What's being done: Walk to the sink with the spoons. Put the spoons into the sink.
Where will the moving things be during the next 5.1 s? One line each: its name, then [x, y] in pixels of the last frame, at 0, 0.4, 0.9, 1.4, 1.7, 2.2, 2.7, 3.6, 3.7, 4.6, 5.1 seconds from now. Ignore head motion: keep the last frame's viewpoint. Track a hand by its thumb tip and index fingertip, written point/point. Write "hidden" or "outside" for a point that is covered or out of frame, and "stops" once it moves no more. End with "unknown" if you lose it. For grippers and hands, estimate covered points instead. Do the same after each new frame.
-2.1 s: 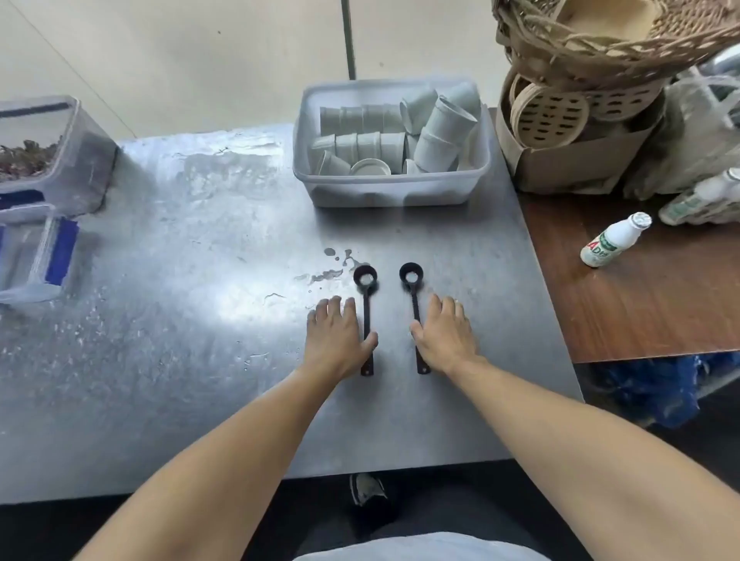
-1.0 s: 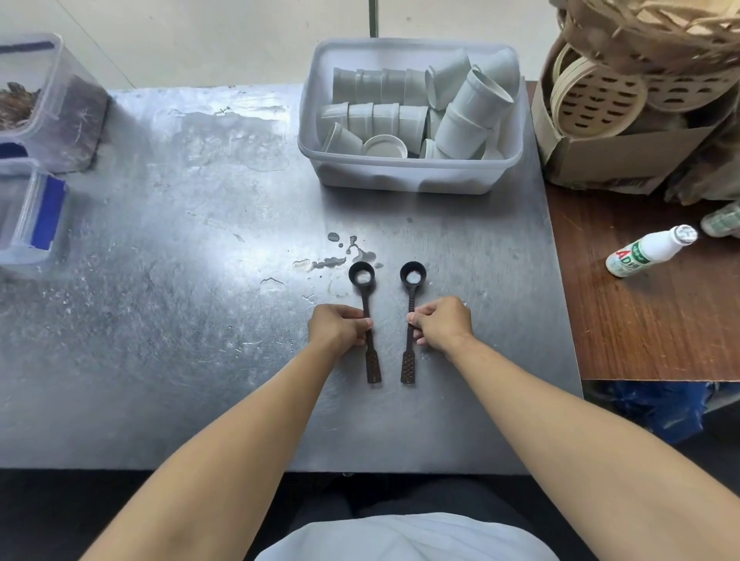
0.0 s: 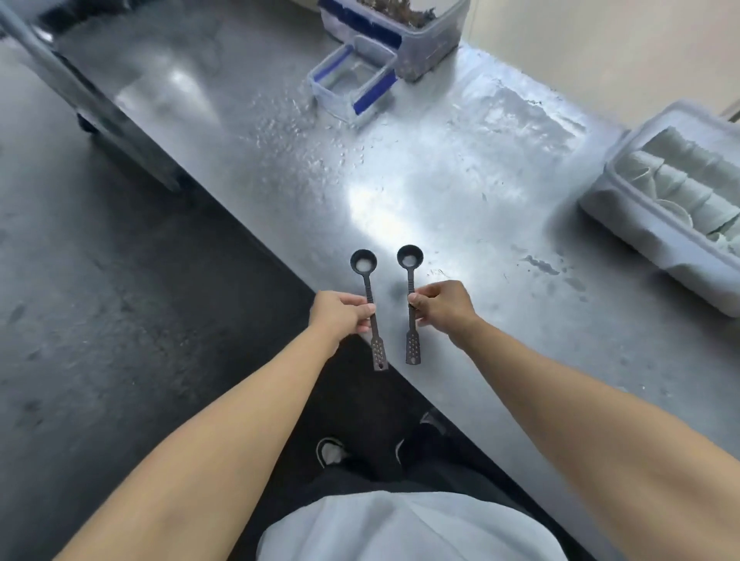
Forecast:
dark brown measuring spoon: [371, 310] [256, 323] [101, 383] outside outside outside outside outside outside outside outside
dark brown measuring spoon: [412, 304] [300, 312] [146, 356] [26, 378] outside outside outside outside outside outside outside
left hand: [369, 313]/[361, 309] [250, 326]/[244, 325] [100, 385]/[97, 385] outside outside outside outside outside outside outside outside
right hand: [409, 299]/[410, 304] [291, 306]/[296, 314] [144, 349]/[141, 356] [8, 376]/[13, 376] outside outside outside outside outside outside outside

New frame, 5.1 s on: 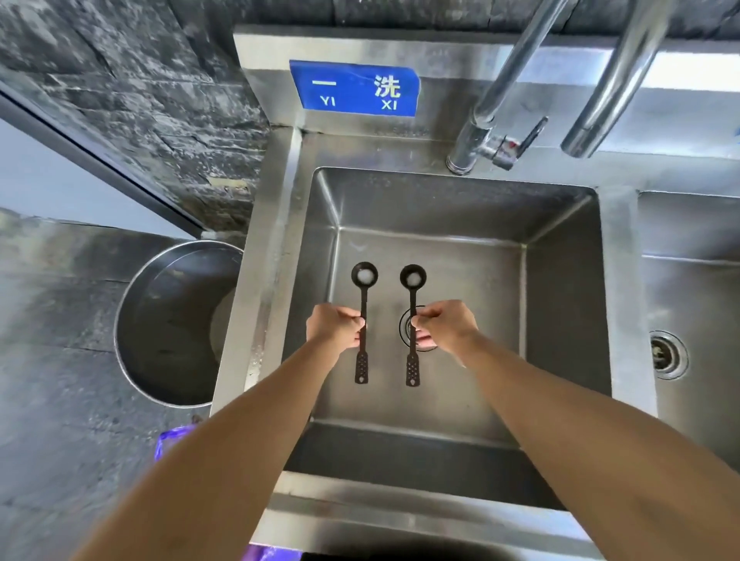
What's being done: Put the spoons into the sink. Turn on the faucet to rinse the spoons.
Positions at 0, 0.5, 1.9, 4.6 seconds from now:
dark brown measuring spoon: [363, 323] [358, 299] [353, 266] [367, 272]
dark brown measuring spoon: [413, 325] [388, 291] [377, 273] [383, 280]
left hand: [361, 324]/[361, 318] [354, 302]/[358, 299] [342, 276]/[348, 275] [427, 174]/[419, 154]
right hand: [415, 326]/[415, 321] [392, 295]/[391, 291] [386, 274]/[383, 282] [520, 138]/[508, 149]

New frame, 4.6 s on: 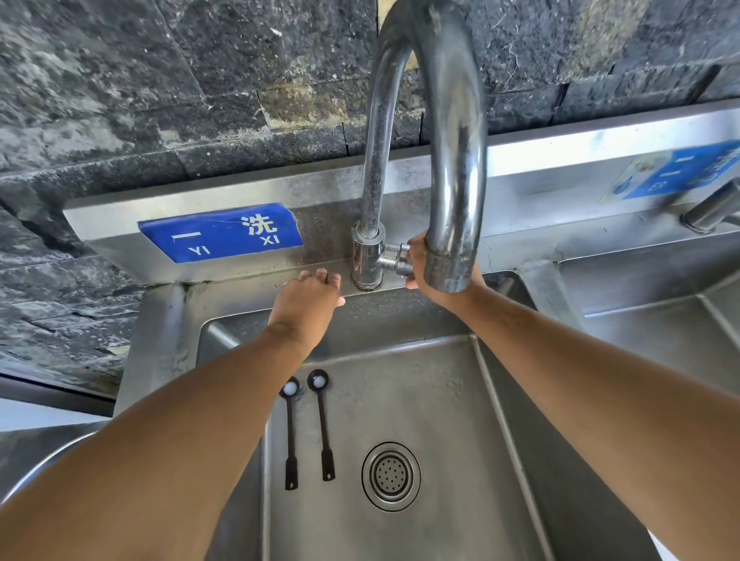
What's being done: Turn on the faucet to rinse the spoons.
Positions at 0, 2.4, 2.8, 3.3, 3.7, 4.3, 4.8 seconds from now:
left hand: [335, 297]/[323, 278] [337, 298]/[321, 282] [337, 297]/[322, 279] [340, 301]/[327, 278] [309, 398]/[306, 386] [314, 437]/[314, 438] [320, 429]/[326, 434]

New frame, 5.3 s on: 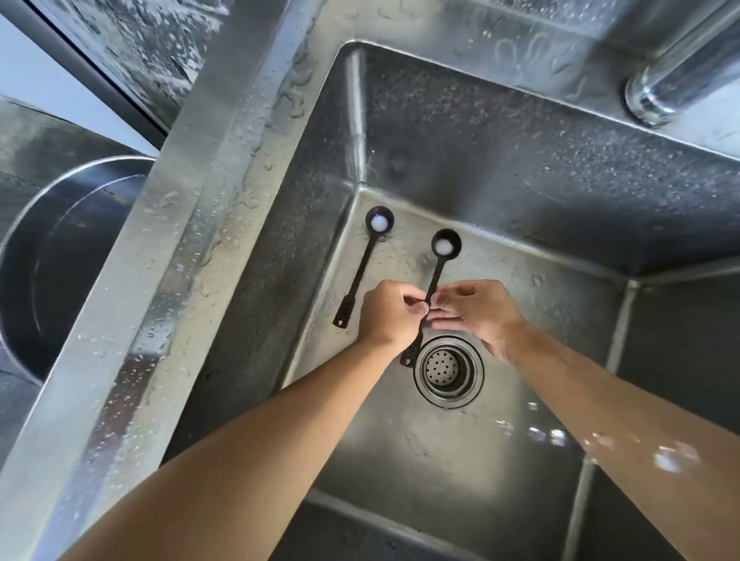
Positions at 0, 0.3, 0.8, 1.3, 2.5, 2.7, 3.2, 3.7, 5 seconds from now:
dark brown measuring spoon: [429, 298] [463, 323] [532, 366] [563, 403] [546, 487] [548, 495] [539, 520] [553, 523] [553, 508]
left hand: [423, 305]/[425, 295] [462, 341]/[463, 324] [516, 413]/[549, 370] [510, 472]/[568, 449] [527, 423]/[535, 444] [535, 435]/[546, 437] [519, 392]/[542, 452] [538, 401]/[547, 451] [535, 418]/[551, 431]
right hand: [434, 303]/[433, 301] [467, 327]/[459, 322] [525, 368]/[505, 345] [556, 382]/[534, 385] [548, 496]/[516, 489] [557, 503]/[524, 504] [547, 507]/[518, 551] [563, 511]/outside [561, 494]/[539, 536]

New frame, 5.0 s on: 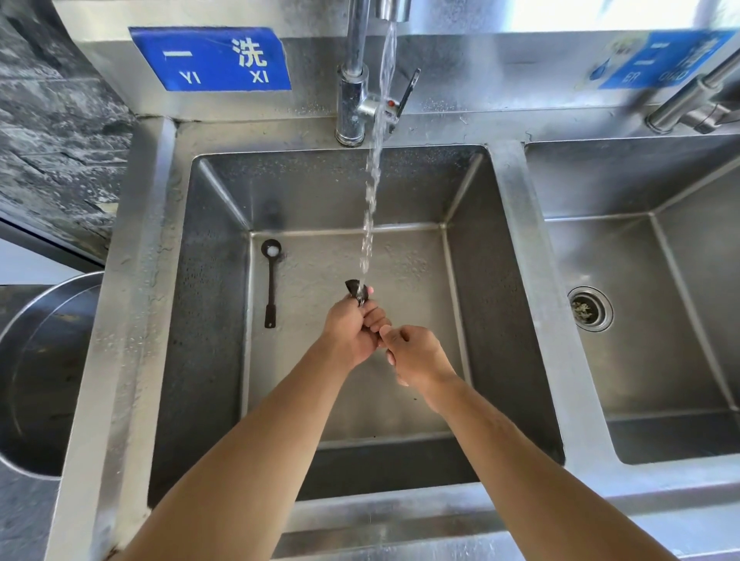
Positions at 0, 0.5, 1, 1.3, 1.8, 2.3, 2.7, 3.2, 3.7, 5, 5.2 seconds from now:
dark brown measuring spoon: [383, 335] [381, 352] [389, 343] [381, 330] [361, 293] [340, 278] [349, 286] [363, 324] [379, 343] stops
left hand: [368, 302]/[369, 300] [349, 288]/[357, 315] [354, 277]/[372, 297] [369, 295]/[384, 292] [362, 294]/[367, 283] [332, 272]/[343, 271] [353, 282]/[354, 288] [345, 290]/[363, 308] [350, 307]/[360, 306] [356, 320]/[359, 315] [361, 315]/[370, 311]
right hand: [385, 328]/[383, 353] [375, 341]/[382, 355] [393, 335]/[379, 353] [382, 321]/[368, 334] [371, 303]/[365, 323] [357, 301]/[343, 307] [364, 316]/[353, 328] [379, 343]/[363, 354] [393, 360]/[387, 380] [390, 358]/[373, 369] [390, 356]/[379, 371]

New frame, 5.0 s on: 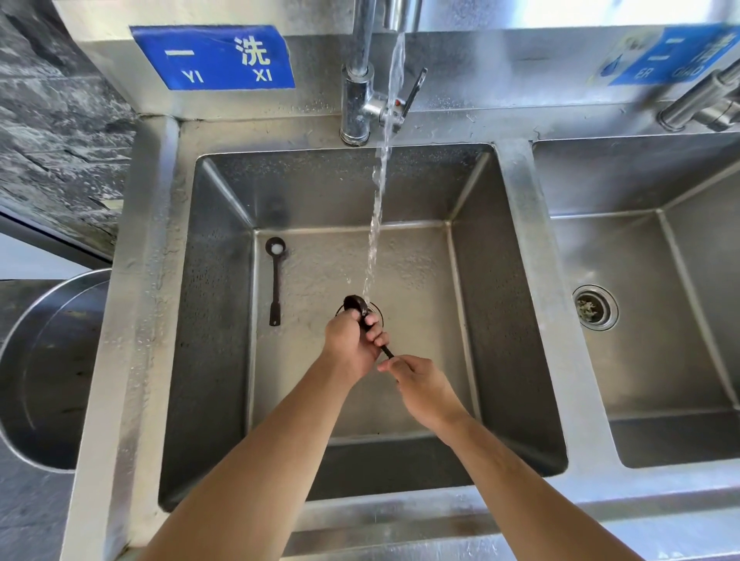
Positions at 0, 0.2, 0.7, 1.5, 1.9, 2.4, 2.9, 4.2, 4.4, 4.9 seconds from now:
dark brown measuring spoon: [384, 349] [389, 348] [405, 338] [425, 305] [428, 284] [441, 270] [444, 270] [437, 259] stops
left hand: [360, 321]/[364, 316] [366, 316]/[375, 313] [400, 349]/[413, 343] [430, 316]/[429, 307] [427, 306]/[432, 292] [438, 288]/[436, 277] [441, 285]/[440, 281] [264, 326]/[267, 314] [269, 322]/[266, 311] [274, 313]/[270, 318]
right hand: [394, 360]/[378, 371] [395, 358]/[384, 372] [415, 359]/[402, 349] [446, 350]/[432, 351] [434, 315]/[424, 312] [444, 306]/[442, 300] [451, 307]/[443, 304] [293, 324]/[288, 322] [285, 304]/[284, 304] [284, 303]/[282, 304]

